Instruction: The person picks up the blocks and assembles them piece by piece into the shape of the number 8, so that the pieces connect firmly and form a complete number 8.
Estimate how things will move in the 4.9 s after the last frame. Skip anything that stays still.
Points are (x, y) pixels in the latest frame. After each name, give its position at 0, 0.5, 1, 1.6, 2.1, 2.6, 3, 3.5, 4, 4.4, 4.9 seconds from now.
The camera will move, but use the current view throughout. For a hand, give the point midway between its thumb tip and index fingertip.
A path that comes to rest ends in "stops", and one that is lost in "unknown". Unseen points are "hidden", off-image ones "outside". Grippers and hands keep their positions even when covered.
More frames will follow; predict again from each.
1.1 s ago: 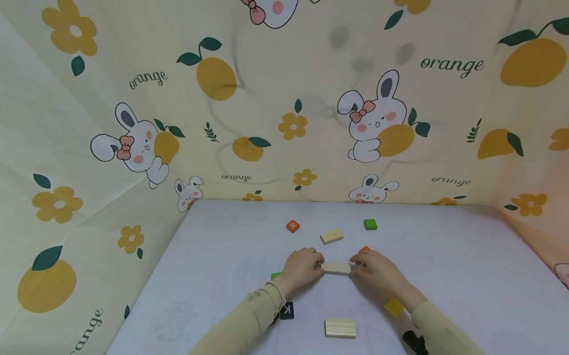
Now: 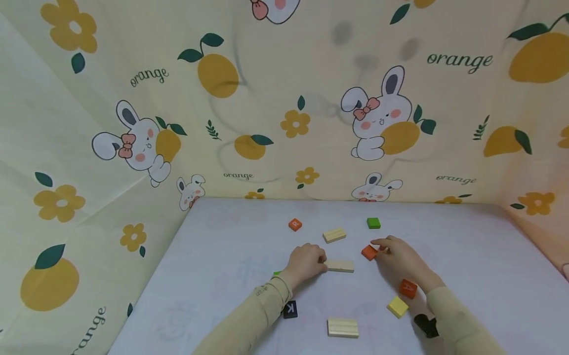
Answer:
plain orange square block: (370, 252) (369, 253) (365, 254) (359, 256) stops
right hand: (378, 250) (376, 250) (373, 253) (367, 257) (365, 257) (365, 257) (369, 257) (389, 267) (413, 282) (419, 291) (418, 292)

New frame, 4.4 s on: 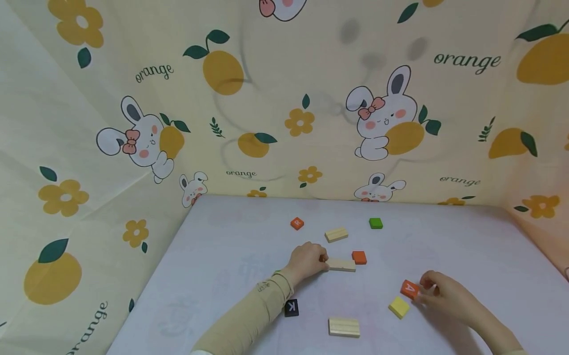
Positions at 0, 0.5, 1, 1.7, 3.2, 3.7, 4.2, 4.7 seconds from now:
orange letter A block: (410, 289) (409, 289) (405, 286) (379, 277) (361, 276) stops
left hand: (333, 265) (333, 264) (333, 264) (333, 264) (332, 263) (329, 262) (312, 264) (304, 266)
right hand: (421, 292) (420, 293) (413, 289) (388, 280) (372, 278) stops

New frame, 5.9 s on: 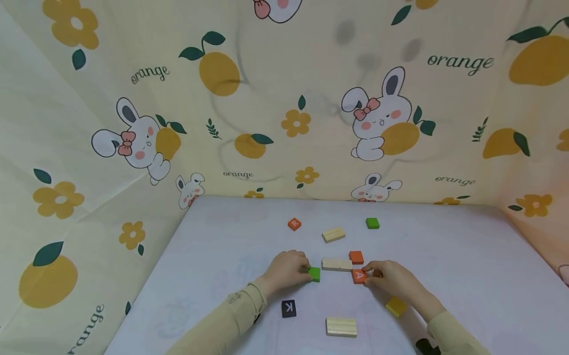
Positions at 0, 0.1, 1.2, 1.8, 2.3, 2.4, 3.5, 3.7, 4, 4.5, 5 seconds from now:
orange letter R block: (294, 224) (294, 224) (294, 224) (294, 224) (294, 224) (294, 224) (308, 242) (310, 245) (314, 251) stops
left hand: (316, 274) (317, 275) (313, 260) (297, 225) (296, 226) (296, 227) (310, 243) (312, 247) (316, 251) stops

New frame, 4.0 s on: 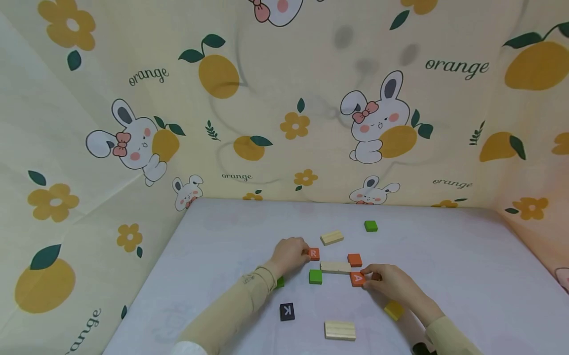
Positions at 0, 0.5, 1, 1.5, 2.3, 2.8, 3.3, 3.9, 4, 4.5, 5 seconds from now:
yellow square block: (394, 311) (394, 311) (394, 311) (394, 311) (394, 311) (393, 309) (394, 308) (371, 298) (367, 297) (359, 294) (357, 292)
right hand: (366, 280) (367, 280) (367, 280) (369, 280) (389, 293) (398, 306) (398, 308) (377, 301) (374, 300) (369, 298) (367, 299)

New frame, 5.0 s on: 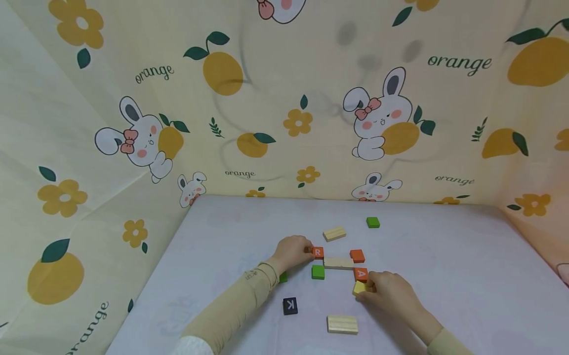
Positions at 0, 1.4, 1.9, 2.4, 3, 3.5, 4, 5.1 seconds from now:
black letter K block: (290, 306) (290, 306) (290, 306) (290, 306) (289, 305) (295, 303) (312, 293) (323, 285)
left hand: (318, 253) (312, 253) (310, 272) (303, 298) (295, 307) (299, 306) (315, 298) (327, 290)

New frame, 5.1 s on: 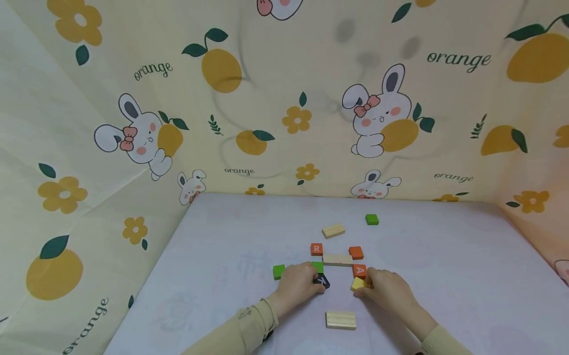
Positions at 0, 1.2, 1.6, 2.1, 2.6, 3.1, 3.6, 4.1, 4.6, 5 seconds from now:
rectangular wooden block: (340, 319) (340, 319) (340, 319) (340, 320) (340, 317) (339, 302) (339, 296) stops

